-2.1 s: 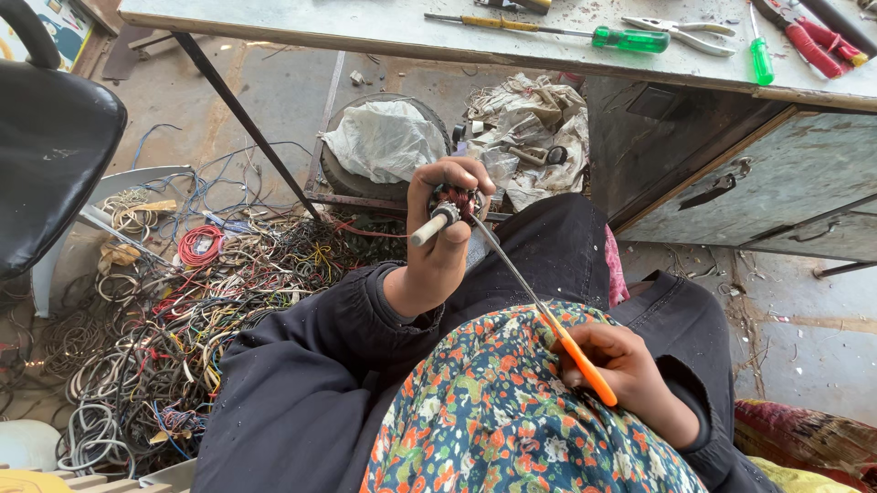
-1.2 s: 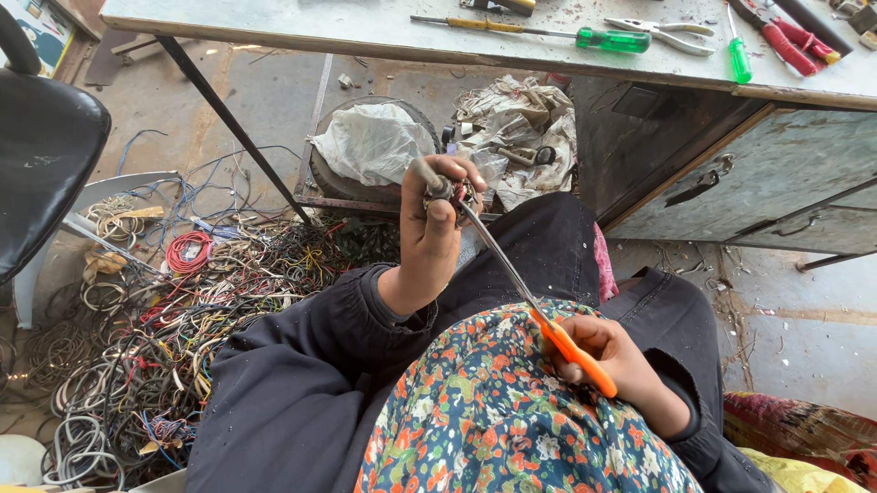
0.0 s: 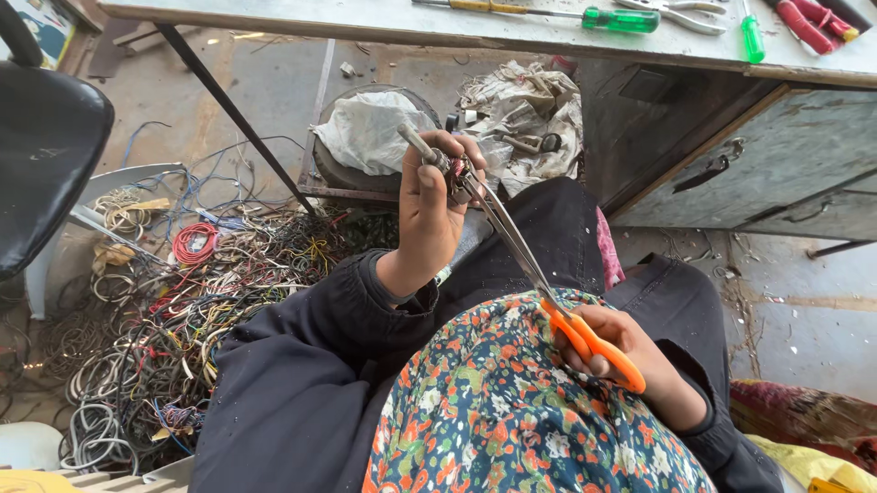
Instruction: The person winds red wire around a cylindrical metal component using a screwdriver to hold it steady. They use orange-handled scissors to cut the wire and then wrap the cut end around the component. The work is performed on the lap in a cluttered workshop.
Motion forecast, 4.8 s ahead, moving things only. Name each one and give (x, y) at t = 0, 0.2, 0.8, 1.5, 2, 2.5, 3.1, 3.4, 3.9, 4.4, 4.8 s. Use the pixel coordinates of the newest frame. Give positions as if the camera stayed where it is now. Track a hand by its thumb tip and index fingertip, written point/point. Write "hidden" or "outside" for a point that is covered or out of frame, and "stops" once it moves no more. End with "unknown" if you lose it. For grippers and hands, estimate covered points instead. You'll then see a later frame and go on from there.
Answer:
metal motor armature with red wire windings: (447, 167) (455, 177) (452, 180) (409, 199) (414, 215) (407, 217) (416, 227) (416, 236) (421, 249) stops
orange-handled scissors: (551, 300) (556, 301) (552, 299) (511, 293) (520, 302) (529, 299) (541, 294) (554, 283) (556, 313) (547, 314) (543, 317)
left hand: (425, 172)/(453, 151) (437, 187)/(458, 156) (438, 199)/(447, 163) (442, 218)/(401, 167) (441, 274)/(434, 154) (460, 227)/(447, 195) (466, 228)/(443, 209) (477, 241)/(446, 215) (460, 267)/(452, 243) (460, 268)/(456, 238) (447, 272)/(456, 236)
right hand: (597, 365)/(560, 340) (613, 360)/(561, 342) (614, 350)/(558, 340) (566, 364)/(538, 335) (575, 374)/(551, 342) (602, 377)/(562, 346) (571, 369)/(556, 326) (556, 343)/(581, 297) (613, 369)/(590, 345) (616, 349)/(566, 348) (610, 358)/(551, 348)

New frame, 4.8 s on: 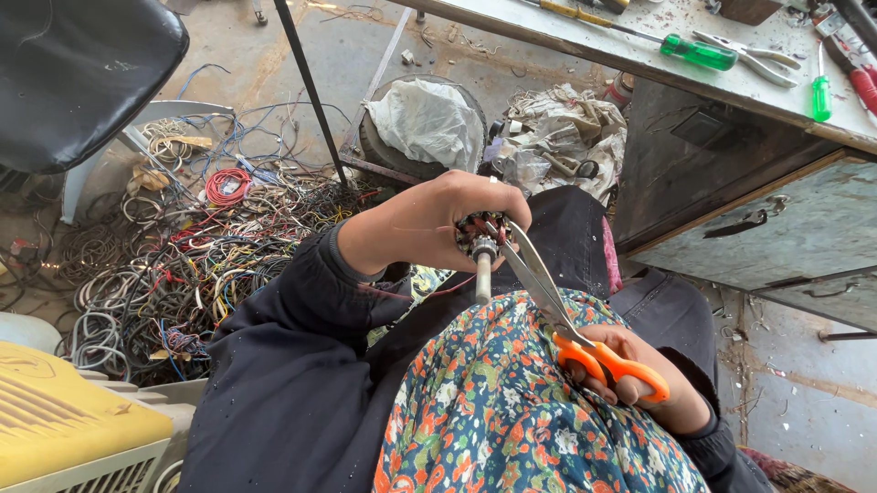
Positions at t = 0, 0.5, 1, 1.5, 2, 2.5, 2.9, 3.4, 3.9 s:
metal motor armature with red wire windings: (482, 234) (488, 222) (493, 213) (485, 229) (492, 230) (494, 218) (488, 222) (485, 222) (491, 208)
orange-handled scissors: (567, 330) (560, 317) (561, 301) (556, 329) (556, 324) (554, 307) (558, 321) (553, 323) (549, 312)
left hand: (498, 264)/(518, 232) (510, 246)/(516, 215) (521, 235)/(521, 206) (496, 265)/(514, 243) (503, 258)/(526, 222) (526, 234)/(521, 209) (512, 247)/(518, 222) (502, 250)/(515, 221) (527, 240)/(529, 180)
right hand: (632, 383)/(564, 362) (569, 375)/(571, 350) (561, 357)/(570, 341) (598, 389)/(560, 358) (605, 390)/(551, 352) (543, 360)/(562, 351) (569, 384)/(564, 362) (559, 380)/(561, 364) (547, 366)/(552, 360)

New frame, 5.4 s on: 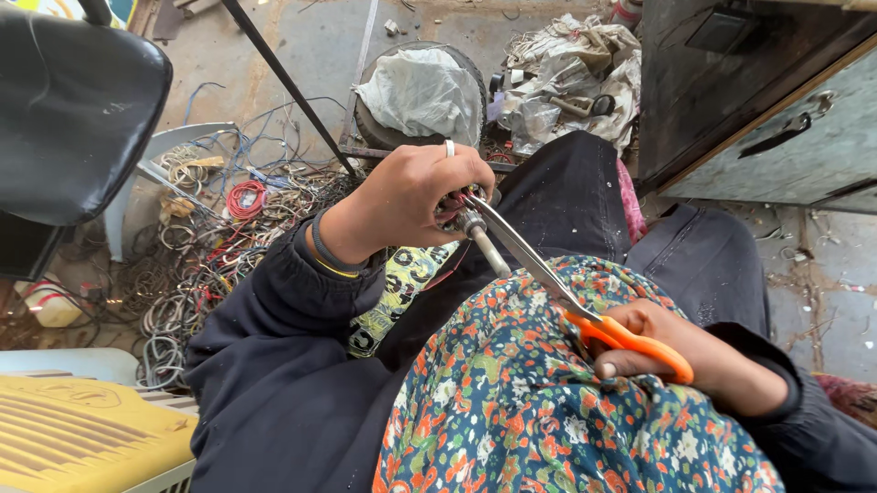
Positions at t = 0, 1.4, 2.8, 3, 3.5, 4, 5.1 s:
metal motor armature with red wire windings: (463, 210) (508, 201) (519, 224) (521, 224) (516, 224) (528, 208) (484, 222)
orange-handled scissors: (577, 308) (597, 304) (635, 327) (636, 324) (611, 308) (694, 242) hidden
left hand: (476, 224)/(482, 192) (556, 197)/(541, 178) (544, 252)/(552, 229) (538, 257)/(542, 226) (527, 233)/(542, 209) (556, 229)/(552, 209) (522, 253)/(528, 214)
right hand: (599, 373)/(593, 359) (616, 372)/(603, 350) (693, 392)/(653, 370) (656, 389)/(633, 355) (664, 360)/(638, 363) (701, 303)/(681, 287) unknown

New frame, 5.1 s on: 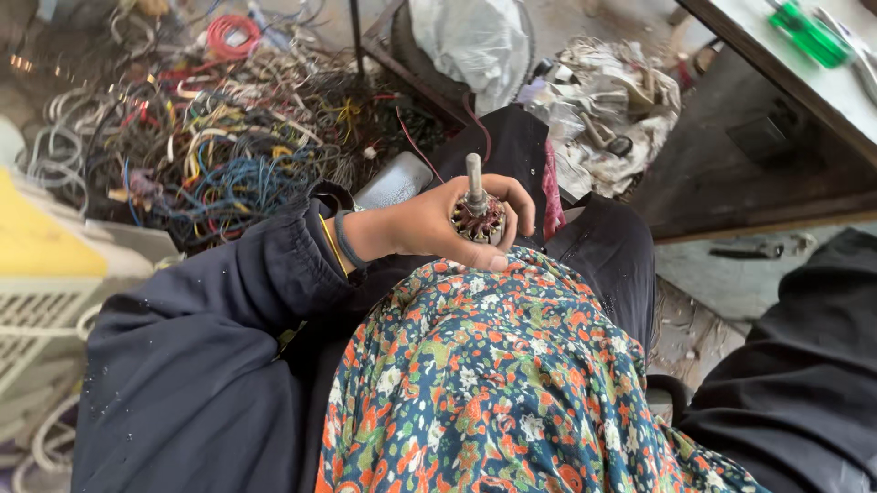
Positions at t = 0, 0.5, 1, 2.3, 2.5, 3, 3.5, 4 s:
metal motor armature with red wire windings: (478, 218) (469, 236) (481, 293) (516, 278) (516, 282) (523, 284) (519, 300) (531, 282)
left hand: (499, 271)/(524, 232) (496, 282)/(549, 173) (497, 333)/(556, 238) (507, 318)/(552, 274) (508, 322)/(557, 277) (513, 324)/(552, 289) (505, 340)/(552, 297) (515, 320)/(556, 288)

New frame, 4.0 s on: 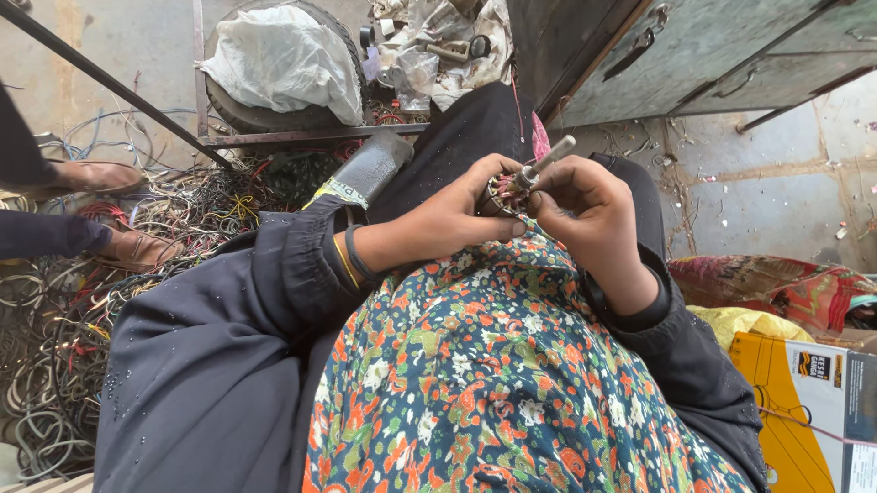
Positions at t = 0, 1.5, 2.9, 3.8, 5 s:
left hand: (520, 231)/(533, 182) (523, 220)/(531, 164) (514, 241)/(541, 195) (512, 239)/(539, 185) (522, 240)/(553, 163)
right hand: (535, 199)/(538, 188) (525, 208)/(532, 191) (553, 225)/(523, 215) (556, 229)/(528, 215) (530, 222)/(537, 207)

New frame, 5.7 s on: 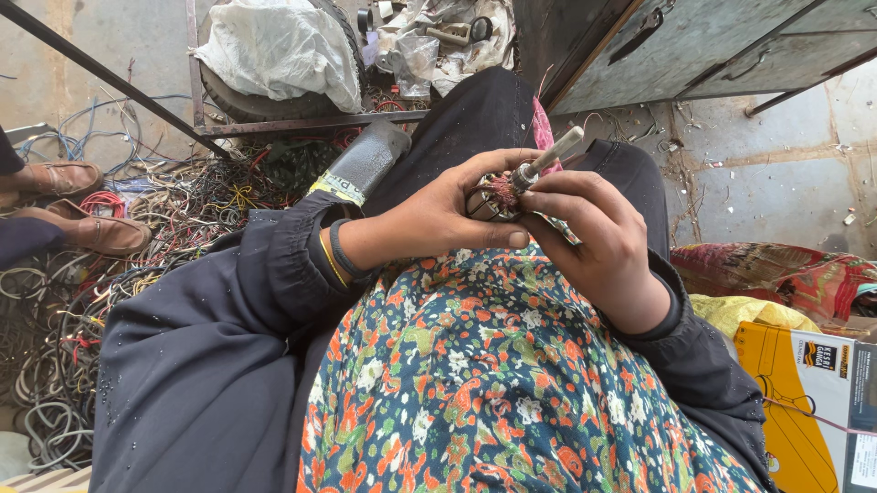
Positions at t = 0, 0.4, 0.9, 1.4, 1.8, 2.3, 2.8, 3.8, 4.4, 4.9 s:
metal motor armature with red wire windings: (502, 193) (504, 183) (497, 179) (497, 191) (498, 186) (494, 185) (474, 170) (399, 160) (383, 166) (368, 187)
left hand: (520, 238)/(544, 158) (515, 201)/(529, 178) (515, 194)/(526, 175) (523, 225)/(524, 182) (508, 182)/(529, 181) (495, 163)/(523, 176) (492, 176)/(504, 167) (418, 153)/(424, 165) (401, 151)/(408, 160) (381, 165)/(386, 174)
right hand: (525, 216)/(532, 198) (530, 205)/(539, 201) (527, 202)/(534, 190) (523, 215)/(523, 198) (538, 200)/(533, 190) (521, 210)/(513, 183) (503, 194)/(507, 183) outside outside outside

